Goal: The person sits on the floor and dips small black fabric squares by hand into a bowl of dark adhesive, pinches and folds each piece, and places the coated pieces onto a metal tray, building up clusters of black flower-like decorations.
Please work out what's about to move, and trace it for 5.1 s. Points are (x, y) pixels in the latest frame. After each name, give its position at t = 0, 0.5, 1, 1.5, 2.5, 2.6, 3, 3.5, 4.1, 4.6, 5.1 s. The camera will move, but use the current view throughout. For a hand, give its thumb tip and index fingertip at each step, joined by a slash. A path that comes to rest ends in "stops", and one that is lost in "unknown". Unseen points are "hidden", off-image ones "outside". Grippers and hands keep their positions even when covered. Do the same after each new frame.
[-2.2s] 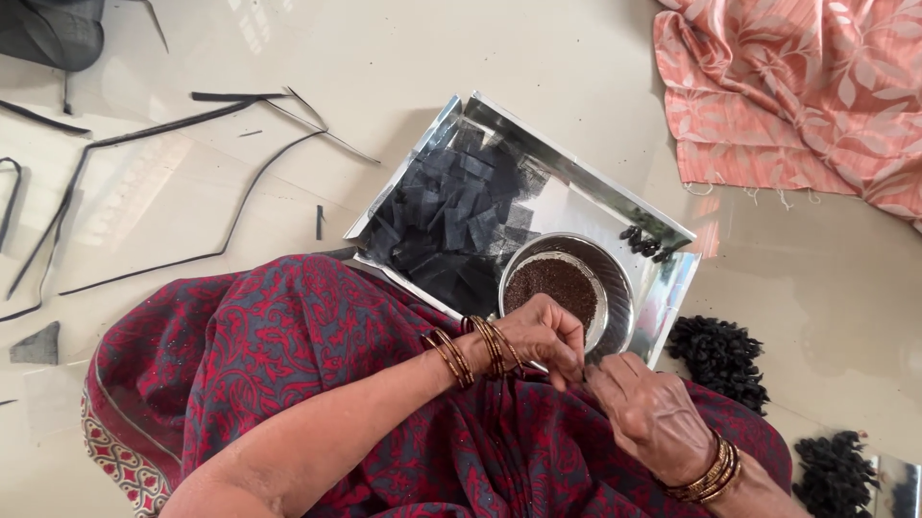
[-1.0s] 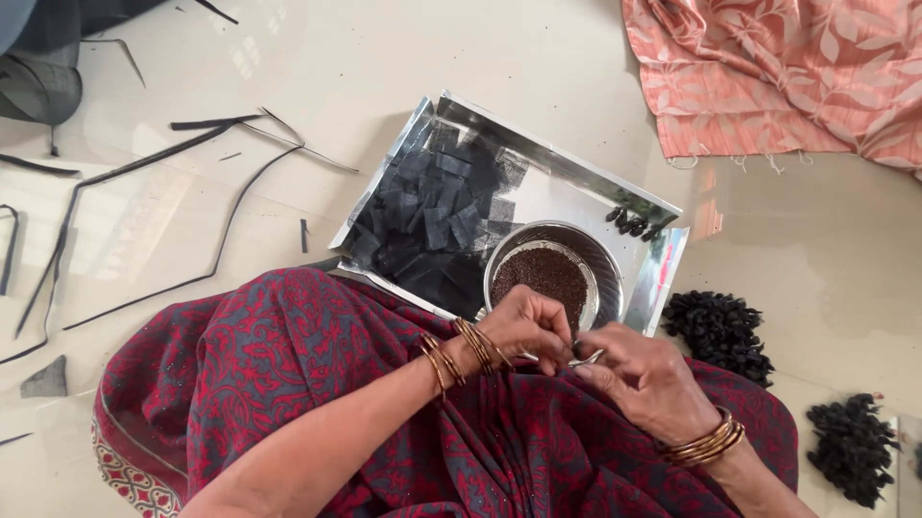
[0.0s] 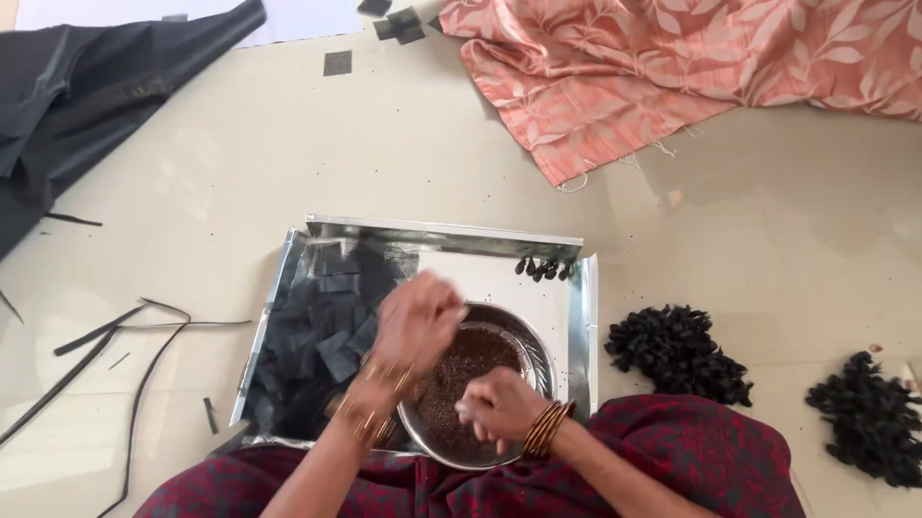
small black fabric piece: (497, 344) (499, 300) (501, 264) stops
small black fabric piece: hidden hidden hidden hidden (346, 336) (354, 338) (433, 356) (452, 366) (454, 381) (464, 373) (467, 389)
left hand: (455, 307)/(452, 312) (516, 252)/(505, 253) (394, 271)/(393, 266) (365, 332)/(350, 315) (322, 330)/(327, 338) (330, 332)/(334, 337) (420, 357)/(419, 353) (445, 375)/(449, 364) (450, 384)/(456, 376) stops
right hand: (460, 404)/(468, 422) (470, 407)/(478, 401) (463, 398)/(482, 406) (473, 385)/(479, 388) (478, 402)/(469, 410) (479, 388)/(466, 388) (487, 368)/(477, 373) (472, 384)/(448, 375) (472, 392)/(450, 364) (481, 356)/(502, 357) (473, 378)/(469, 371)

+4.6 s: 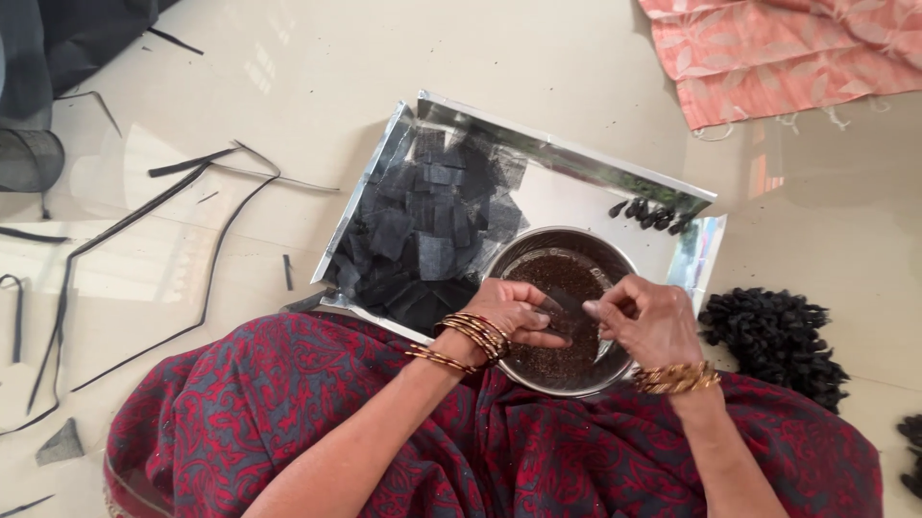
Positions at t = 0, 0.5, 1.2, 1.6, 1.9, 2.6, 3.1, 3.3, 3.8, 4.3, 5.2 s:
small black fabric piece: (565, 309) (566, 326) (560, 316) (561, 308) (553, 310) (548, 312) (561, 321) (556, 318) (555, 328) (583, 319) (586, 312)
left hand: (544, 319)/(555, 311) (546, 319)/(554, 312) (538, 307)/(545, 300) (529, 301)/(541, 293) (543, 316)/(545, 304) (544, 318)/(541, 313) (548, 321)/(552, 318) (543, 322)/(547, 315) (534, 317)/(543, 300) (577, 314)/(580, 305) (583, 313)/(579, 304)
right hand: (592, 297)/(611, 305) (580, 316)/(574, 308) (583, 312)/(572, 306) (579, 326)/(567, 302) (565, 313)/(561, 309) (557, 318)/(555, 312) (570, 334)/(564, 323) (580, 334)/(562, 317) (556, 344)/(554, 325) (587, 317)/(585, 310) (597, 312)/(593, 303)

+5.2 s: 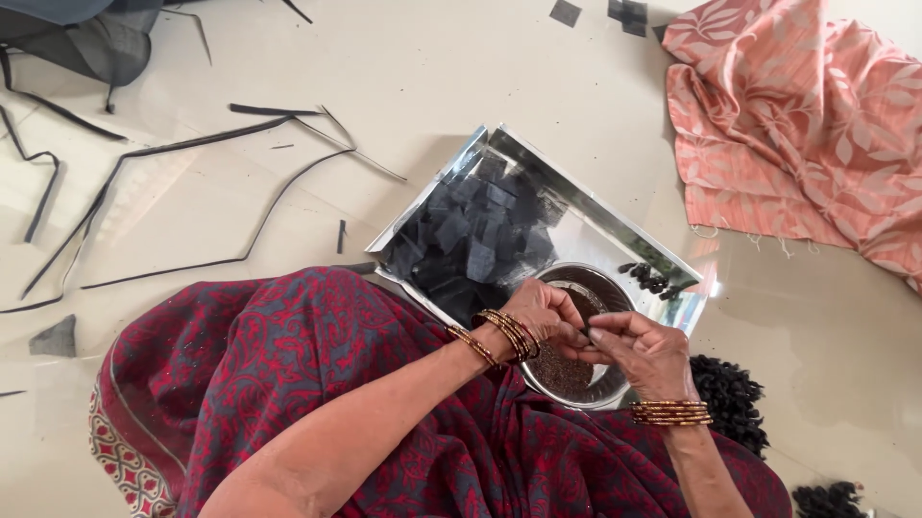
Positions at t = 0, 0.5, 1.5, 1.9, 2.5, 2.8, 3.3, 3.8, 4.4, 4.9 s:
small black fabric piece: (585, 332) (590, 332) (597, 360) (599, 350) (594, 380) (583, 390) (590, 388) (596, 386) (597, 392) (601, 375)
left hand: (580, 334)/(577, 327) (581, 331)/(574, 323) (586, 362)/(595, 357) (595, 351)/(587, 353) (579, 372)/(581, 367) (574, 388)/(575, 370) (591, 388)/(608, 380) (588, 370)/(581, 368) (580, 391)/(587, 389) (594, 380)/(587, 379)
right hand: (598, 333)/(595, 326) (607, 330)/(604, 326) (606, 358)/(606, 369) (613, 365)/(611, 336) (602, 397)/(601, 356) (610, 417)/(593, 383) (623, 375)/(616, 386) (615, 397)/(605, 365) (609, 403)/(613, 404) (609, 388)/(605, 387)

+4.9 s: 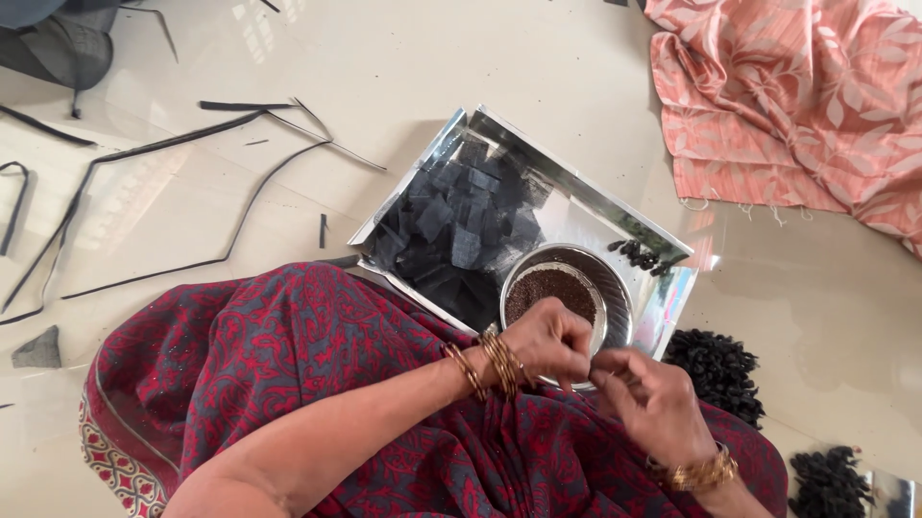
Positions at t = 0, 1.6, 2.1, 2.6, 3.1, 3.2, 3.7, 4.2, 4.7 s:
small black fabric piece: (592, 366) hidden hidden (630, 288) stops
small black fabric piece: hidden hidden hidden (488, 265) (523, 291) (527, 293) (531, 333) (536, 339) (542, 343)
left hand: (584, 373)/(577, 371) (456, 259)/(447, 248) (431, 271)/(436, 254) (484, 258)/(471, 250) (518, 276)/(516, 277) (516, 282)/(518, 281) (524, 340)/(537, 337) stops
right hand: (599, 379)/(596, 378) (631, 299)/(635, 304) (630, 308)/(633, 311) (602, 319)/(605, 319) (523, 357)/(519, 346) (530, 345)/(529, 340) (554, 335)/(549, 329) (559, 335)/(559, 324) (564, 344)/(553, 337)

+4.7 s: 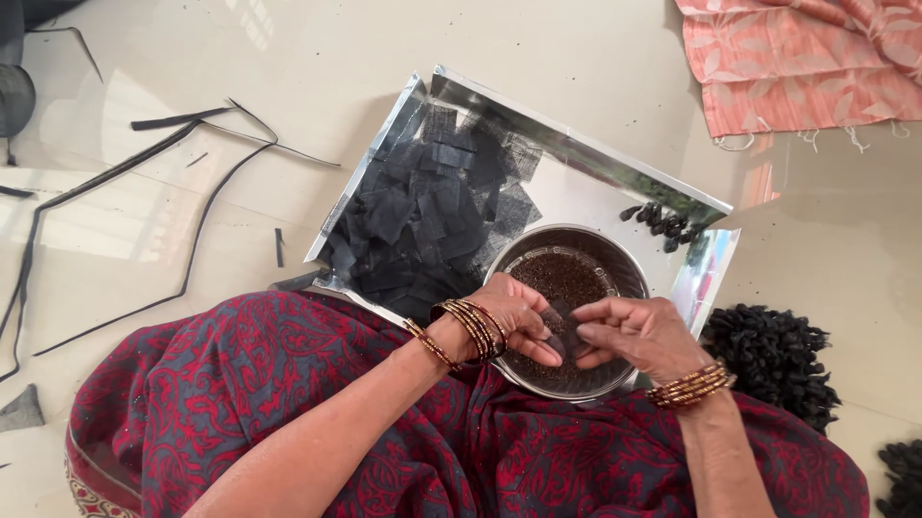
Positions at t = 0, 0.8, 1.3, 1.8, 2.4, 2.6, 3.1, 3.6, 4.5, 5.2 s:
small black fabric piece: (563, 329) (545, 322) (551, 327) (551, 329) (552, 324) (554, 324) (554, 311) (548, 307) (542, 305) hidden
left hand: (544, 330)/(557, 329) (528, 313)/(538, 311) (538, 318)/(546, 317) (540, 319)/(547, 318) (542, 305)/(540, 307) (538, 300)/(537, 302) (531, 301)/(544, 295) (536, 307)/(536, 297) (532, 303)/(535, 283) (562, 312)/(546, 310)
right hand: (587, 329)/(577, 319) (566, 341)/(571, 341) (568, 315)/(570, 311) (572, 325)/(563, 323) (568, 322)/(565, 326) (573, 317)/(567, 319) (581, 310)/(571, 302) (559, 317)/(553, 299) (541, 318)/(542, 309) (548, 321)/(553, 319)

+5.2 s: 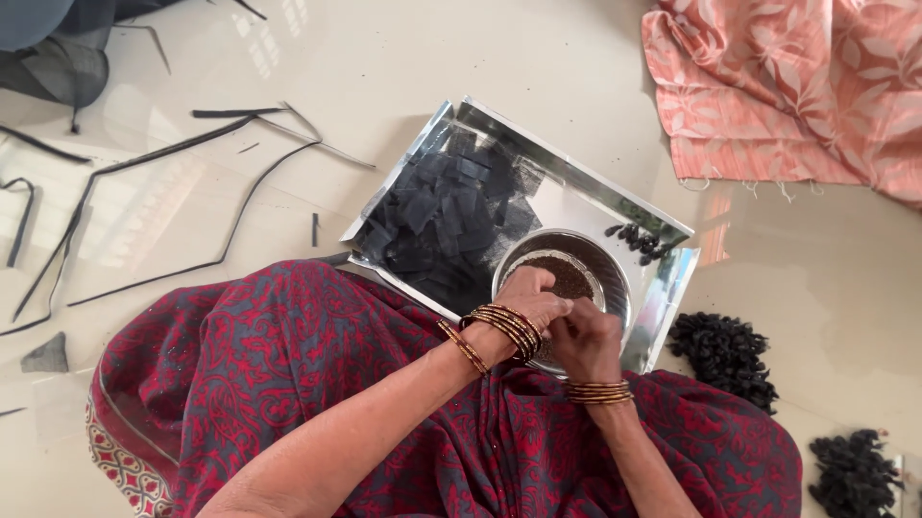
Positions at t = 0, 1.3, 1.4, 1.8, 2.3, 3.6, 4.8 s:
small black fabric piece: hidden (575, 320) (579, 326) (584, 335) (591, 346) (594, 368) (600, 375)
left hand: (567, 303)/(552, 302) (572, 315)/(569, 313) (570, 324)/(571, 319) (591, 358)/(596, 352) (575, 347)/(576, 348) (581, 371)/(583, 368) (590, 379)/(592, 376)
right hand: (553, 313)/(557, 311) (607, 347)/(578, 306) (612, 355)/(585, 314) (611, 347)/(605, 355) (619, 382)/(596, 341) (630, 404)/(603, 360) (624, 392)/(614, 379)

